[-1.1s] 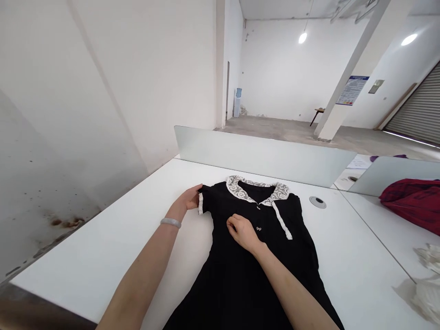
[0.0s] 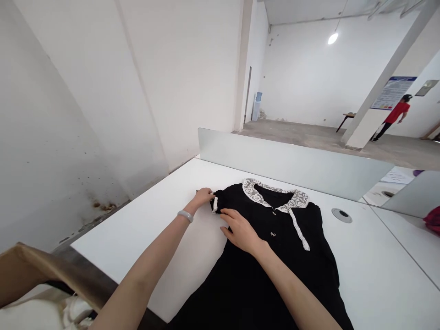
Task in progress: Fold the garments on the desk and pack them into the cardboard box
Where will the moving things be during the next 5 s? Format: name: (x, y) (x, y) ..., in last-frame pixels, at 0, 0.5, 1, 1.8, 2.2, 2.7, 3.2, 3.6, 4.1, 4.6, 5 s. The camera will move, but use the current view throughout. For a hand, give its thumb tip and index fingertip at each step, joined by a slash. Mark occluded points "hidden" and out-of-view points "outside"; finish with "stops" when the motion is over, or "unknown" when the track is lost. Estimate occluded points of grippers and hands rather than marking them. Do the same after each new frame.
black dress with white lace collar: (265, 266) (267, 265) (272, 271) (270, 265) (269, 268) (271, 288) (270, 281) (270, 269) (275, 287) (272, 290) (274, 314)
left hand: (216, 196)/(213, 197) (217, 189)/(215, 191) (256, 185)/(251, 179) (261, 232)/(253, 211) (259, 237)/(253, 217) (216, 259)/(222, 243) (259, 237)/(257, 218) (259, 219)/(257, 205) (188, 321)/(198, 287) outside/(167, 325) outside/(162, 324)
right hand: (223, 227)/(218, 218) (217, 231)/(212, 225) (241, 232)/(235, 231) (252, 197)/(250, 197) (263, 200)/(263, 195) outside (299, 262)/(298, 241) (301, 241)/(299, 226) outside outside outside

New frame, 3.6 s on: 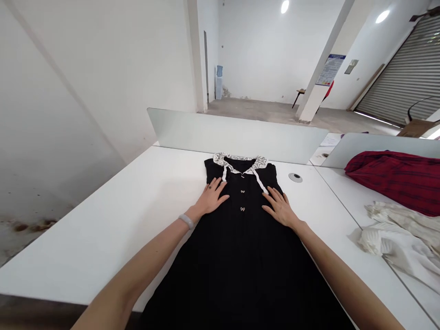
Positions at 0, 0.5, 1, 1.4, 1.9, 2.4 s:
black dress with white lace collar: (242, 237) (245, 250) (244, 252) (247, 270) (247, 275) (248, 277)
left hand: (228, 197)/(225, 184) (165, 308)/(173, 275) outside/(144, 321) outside/(139, 322) outside/(143, 312) outside
right hand: (265, 207)/(264, 195) outside/(350, 322) outside outside outside outside

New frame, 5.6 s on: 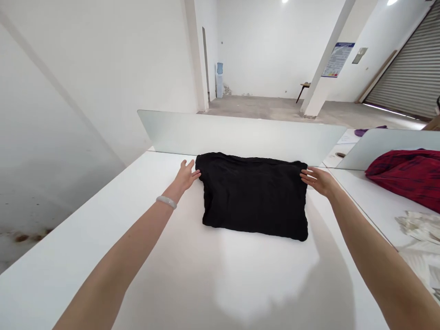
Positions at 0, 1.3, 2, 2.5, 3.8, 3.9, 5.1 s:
black dress with white lace collar: (253, 195) (253, 307) (253, 307) (250, 304) (249, 328) (249, 328) (250, 313)
left hand: (196, 159)/(192, 158) outside (158, 284)/(159, 259) (183, 208)/(181, 205) (164, 280)/(159, 247) (167, 285)/(160, 247) (171, 276)/(170, 248)
right hand: (311, 166)/(307, 169) outside/(326, 322) (232, 186)/(229, 181) (324, 220)/(321, 219) (380, 317)/(362, 276) (376, 320)/(358, 278) (337, 278)/(324, 258)

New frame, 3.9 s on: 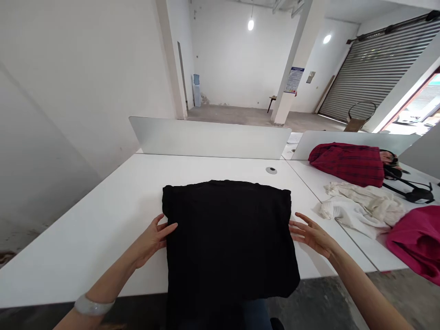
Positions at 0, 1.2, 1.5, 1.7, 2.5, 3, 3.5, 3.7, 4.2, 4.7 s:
black dress with white lace collar: (231, 245) (231, 240) (229, 236) (230, 226) (232, 198) (232, 197) (232, 199) (232, 201) (231, 201) (232, 206)
left hand: (178, 221)/(166, 212) (179, 222)/(173, 214) (193, 228)/(188, 207) (197, 205)/(194, 190) (192, 176)/(186, 172) (194, 178)/(186, 174) (195, 173)/(187, 163) (206, 169)/(202, 159) (208, 171)/(208, 170) (207, 173)/(207, 172)
right hand: (295, 223)/(293, 213) (280, 213)/(276, 208) (261, 218)/(260, 203) (253, 202)/(250, 189) (264, 179)/(263, 175) (265, 178)/(267, 175) (256, 171)/(258, 165) (243, 169)/(245, 162) (242, 171)/(242, 170) (243, 173)/(243, 172)

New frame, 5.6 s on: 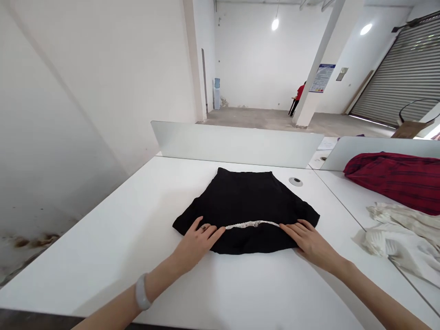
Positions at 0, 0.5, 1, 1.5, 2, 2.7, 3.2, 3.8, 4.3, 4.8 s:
black dress with white lace collar: (246, 209) (247, 227) stops
left hand: (201, 235)/(225, 229) (198, 292)/(214, 283) (233, 251)/(241, 238) (185, 226)/(181, 216) (189, 227)/(184, 215) (253, 257)/(254, 234) (254, 257)/(256, 233) (195, 235)/(206, 228) (208, 253)/(217, 240) (208, 251)/(218, 240)
right hand: (300, 240)/(278, 226) (329, 286)/(315, 274) (319, 239)/(310, 236) (331, 230)/(332, 230) (316, 226)/(314, 227) (321, 233)/(318, 228) (320, 232)/(316, 227) (331, 240)/(322, 231) (325, 246)/(320, 234) (323, 245)/(317, 233)

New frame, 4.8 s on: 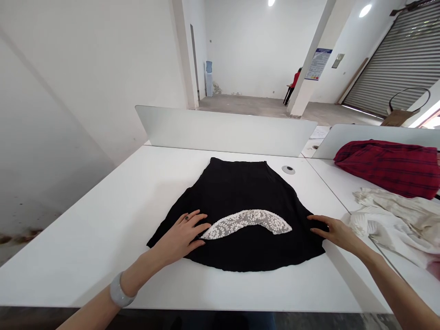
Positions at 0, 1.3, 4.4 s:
left hand: (201, 239)/(211, 229) (201, 225)/(213, 213) unknown
right hand: (311, 229)/(306, 218) (290, 175)/(286, 179) unknown

